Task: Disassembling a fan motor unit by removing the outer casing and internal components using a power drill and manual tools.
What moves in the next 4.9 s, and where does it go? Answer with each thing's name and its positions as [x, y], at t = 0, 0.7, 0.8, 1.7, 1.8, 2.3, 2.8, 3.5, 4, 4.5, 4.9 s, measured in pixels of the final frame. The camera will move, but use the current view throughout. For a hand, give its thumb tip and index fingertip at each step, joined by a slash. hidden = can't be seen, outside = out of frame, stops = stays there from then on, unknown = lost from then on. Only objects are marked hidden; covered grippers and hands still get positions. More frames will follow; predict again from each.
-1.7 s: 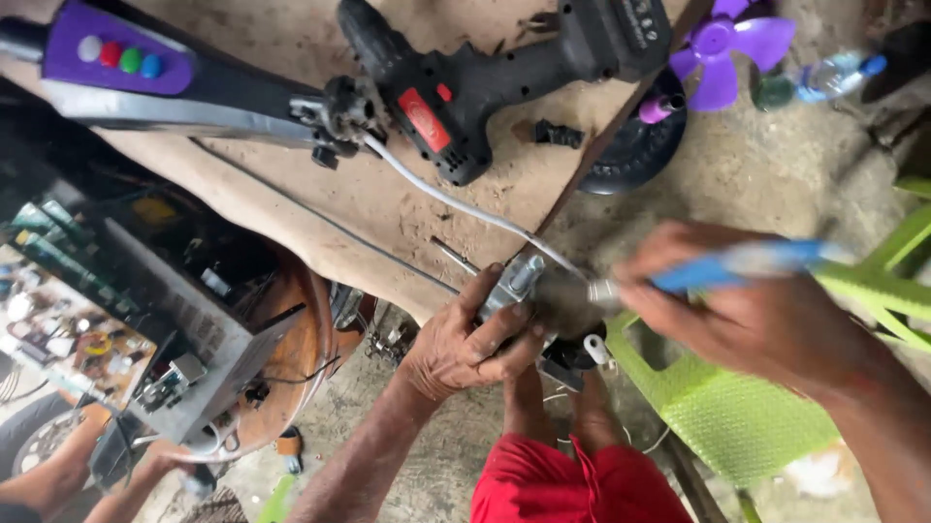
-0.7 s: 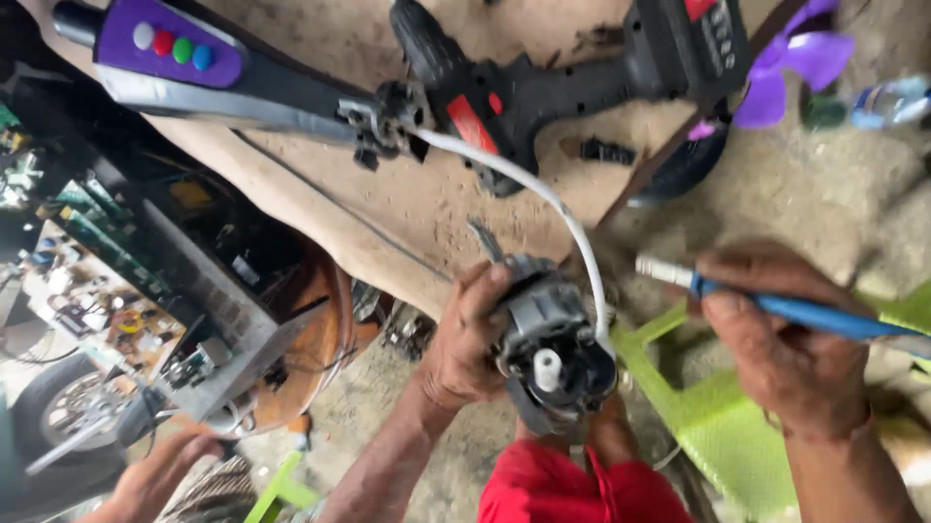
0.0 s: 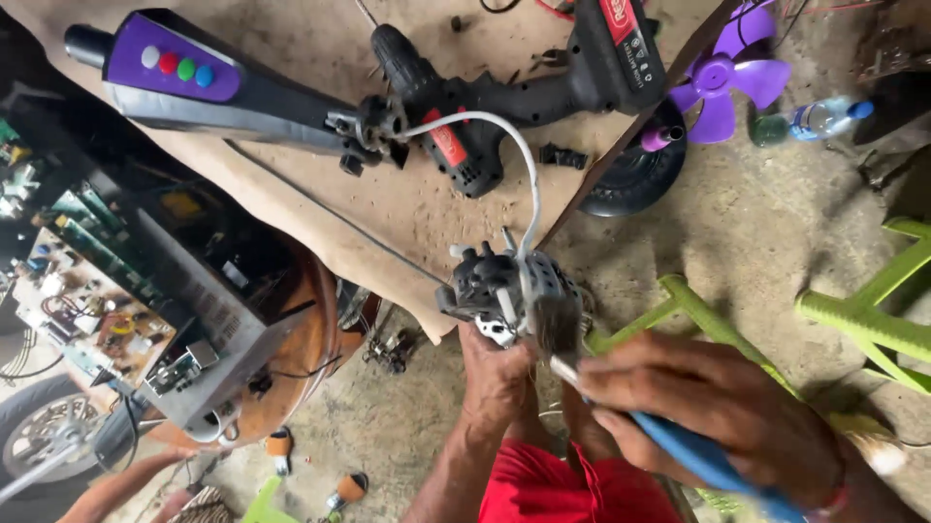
silver fan motor: [516, 298] [529, 286] [534, 286] [547, 290] [547, 308] [528, 323] [569, 327] [520, 288] [498, 287] [475, 295] [483, 294]
blue-handled paintbrush: [647, 421] [768, 400] [613, 499] [603, 434] [775, 374] [795, 316] [708, 344] outside [638, 460] [720, 451] [663, 348]
left hand: [538, 332]/[512, 268] [499, 290]/[502, 252] [505, 294]/[506, 252] [583, 329]/[501, 271] [583, 332]/[504, 271] [569, 350]/[486, 294] [538, 359]/[550, 306] [489, 299]/[531, 309] [428, 298]/[524, 268] [422, 310]/[468, 266] [452, 305]/[502, 286]
right hand: [649, 408]/[618, 390] [680, 373]/[682, 392] [630, 460]/[615, 423] [584, 395]/[574, 364] [680, 335]/[677, 317] [714, 297]/[710, 278] [665, 327]/[660, 274] outside/[607, 464] [599, 437]/[577, 409] [651, 396]/[618, 376] [623, 369]/[605, 355]

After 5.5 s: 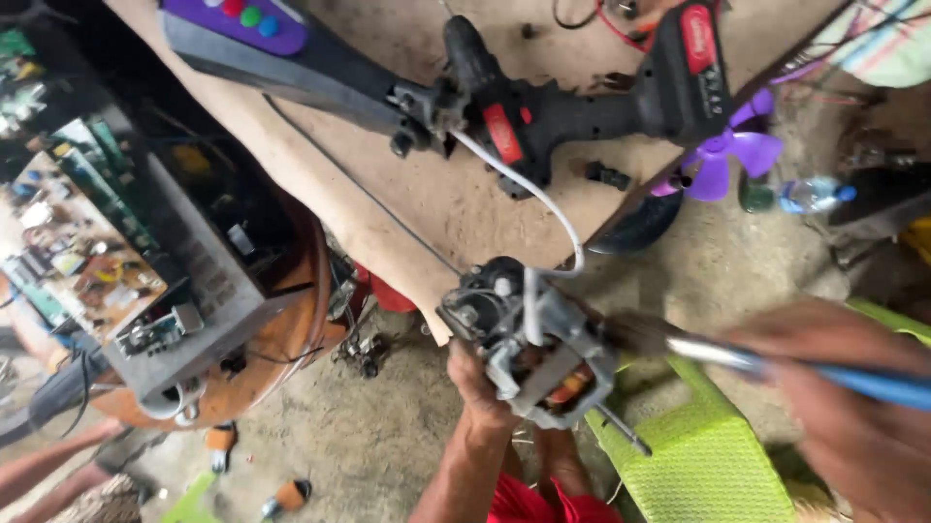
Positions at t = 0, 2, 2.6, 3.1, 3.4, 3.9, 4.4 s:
silver fan motor: [531, 346] [515, 382] [495, 354] [555, 333] [620, 320] [641, 323] [630, 318]
blue-handled paintbrush: [764, 363] [843, 416] [688, 345] [704, 326] [712, 316] [714, 285] [756, 331]
left hand: [492, 348]/[522, 305] [401, 368]/[545, 284] [411, 312]/[540, 269] [477, 285]/[555, 269] [590, 315]/[544, 244] [643, 434]/[564, 286] [648, 376]/[587, 278]
right hand: [740, 359]/[716, 346] [843, 420]/[826, 420] [668, 352]/[649, 327] unknown

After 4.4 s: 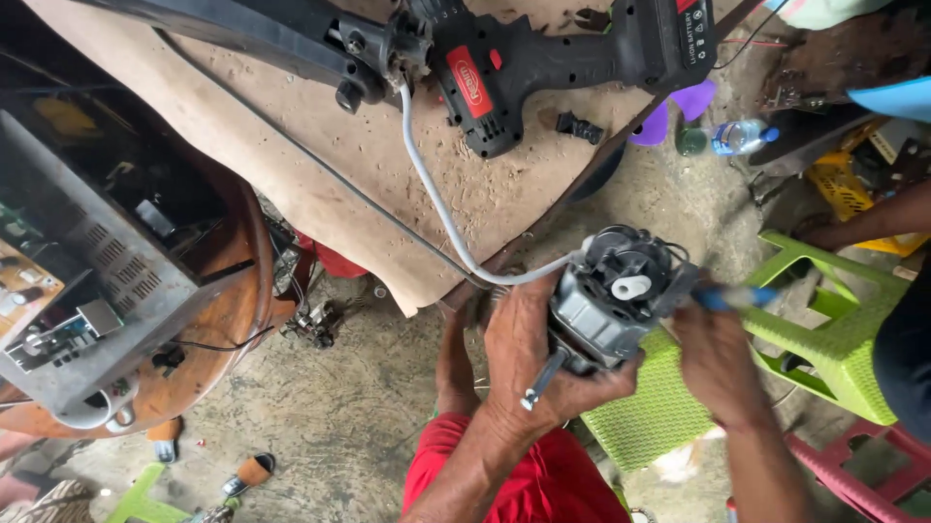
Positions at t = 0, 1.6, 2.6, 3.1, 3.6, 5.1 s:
silver fan motor: [611, 298] [565, 282] [530, 299] [525, 293] [530, 304] [520, 254]
blue-handled paintbrush: [713, 296] [685, 391] [752, 297] [772, 340] [784, 320] [573, 372]
left hand: [628, 354]/[566, 259] [565, 360]/[509, 258] [532, 350]/[492, 261] [547, 331]/[479, 265] [515, 343]/[496, 289] [513, 296]/[485, 257]
right hand: [677, 331]/[658, 326] [653, 390]/[645, 366] [715, 297]/[689, 283] [750, 353]/[717, 319] [741, 272]/[740, 259] [538, 357]/[545, 363]

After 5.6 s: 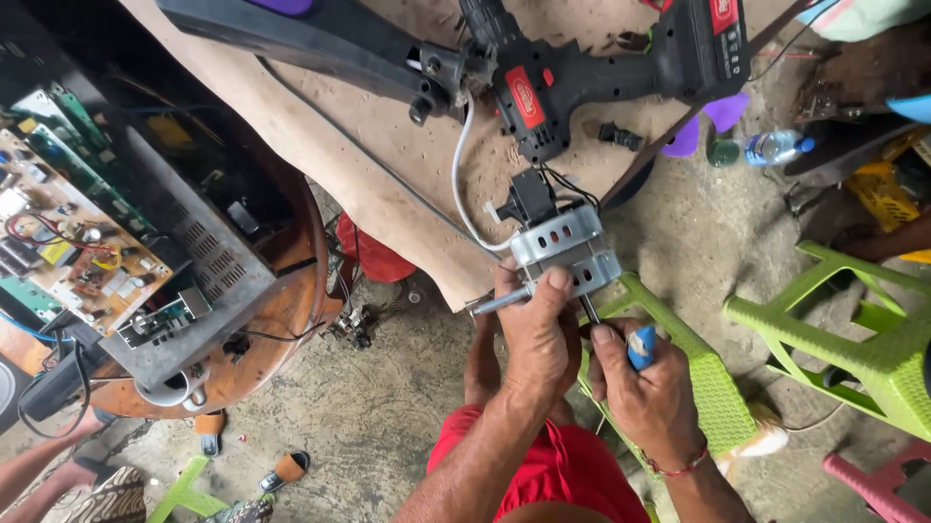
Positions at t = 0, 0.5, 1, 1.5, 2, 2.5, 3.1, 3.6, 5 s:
silver fan motor: [561, 244] [541, 224] [543, 220] [534, 221] [540, 228] [523, 224] [539, 206] [504, 209] [497, 213]
blue-handled paintbrush: [640, 349] [621, 356] [616, 369] [629, 366] [636, 276] [671, 307] [632, 299] [591, 278] [559, 311]
left hand: [560, 274]/[533, 252] [537, 253]/[513, 243] [527, 246]/[523, 240] [524, 252]/[495, 233] [558, 253]/[508, 237] [515, 247]/[491, 234] [497, 271]/[502, 222] [515, 268]/[438, 218] [536, 254]/[460, 183]
right hand: [597, 332]/[591, 362] [595, 317]/[610, 309] [593, 316]/[608, 317] [598, 345]/[592, 310] [573, 271]/[581, 276] [652, 298]/[656, 287] [604, 283]/[596, 272] [559, 258]/[558, 246] [534, 315]/[543, 285]

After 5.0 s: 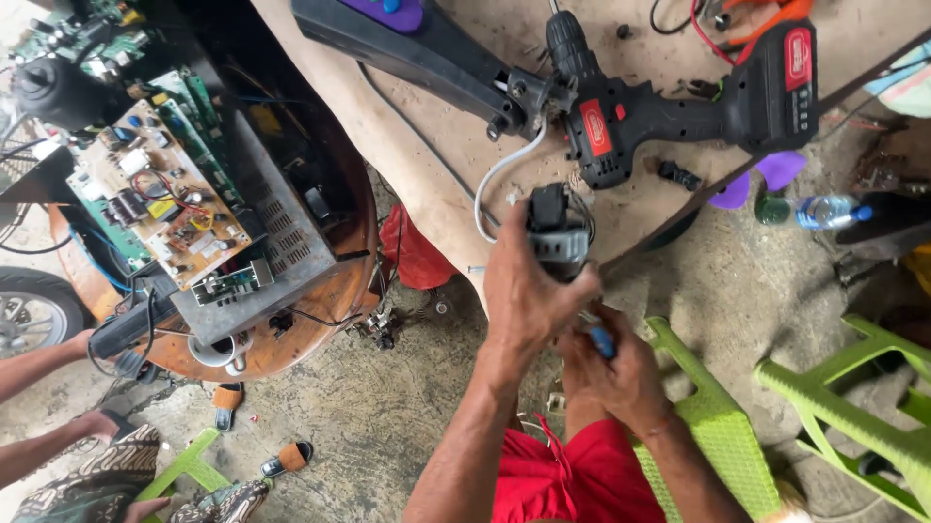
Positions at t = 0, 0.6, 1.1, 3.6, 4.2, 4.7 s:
silver fan motor: [556, 235] [581, 218] [586, 221] [576, 194] [578, 196] [584, 197]
blue-handled paintbrush: [599, 338] [705, 271] outside hidden hidden hidden
black and red cordless drill: [655, 119] [655, 119] [655, 119] [740, 337] [745, 330] [810, 353]
left hand: [593, 277]/[530, 202] [560, 268]/[523, 189] [580, 283]/[556, 187] [575, 217]/[546, 193] [577, 221]/[544, 194] [580, 214]/[544, 191]
right hand: [575, 338]/[587, 311] [705, 295]/[695, 257] [641, 18]/outside [732, 306]/[718, 336] [736, 298]/[721, 325] [771, 370]/[771, 335]

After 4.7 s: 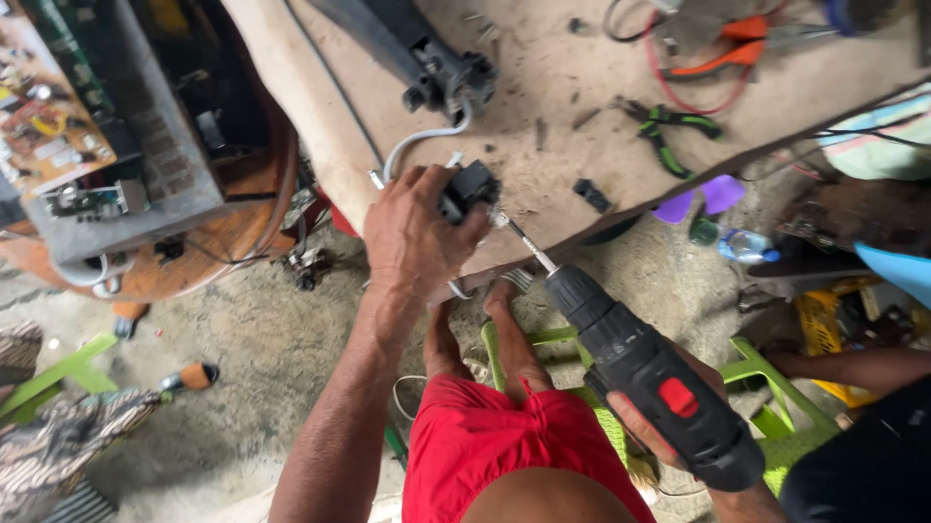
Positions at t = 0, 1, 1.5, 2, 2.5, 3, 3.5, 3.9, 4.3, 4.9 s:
silver fan motor: [465, 203] [463, 209] [462, 210] [464, 212] [471, 202] [459, 209] [466, 245] stops
black and red cordless drill: [662, 385] [797, 360] [781, 370] [828, 393] [800, 368] [756, 397] [855, 389] outside outside outside
left hand: [483, 212]/[457, 178] [474, 207]/[449, 184] [474, 208]/[449, 183] [476, 212]/[450, 184] [475, 210]/[451, 183] [474, 205]/[450, 184] [502, 262]/[456, 184] [654, 302]/[698, 240] [730, 279]/[755, 251] outside
right hand: [628, 392]/[638, 360] [709, 369]/[694, 345] [669, 387]/[679, 358] [755, 376]/[705, 378] [725, 373]/[745, 351] [684, 380]/[680, 369] [730, 360]/[750, 319] [850, 467]/[830, 418] [837, 446]/[900, 427] [807, 341]/[854, 290]

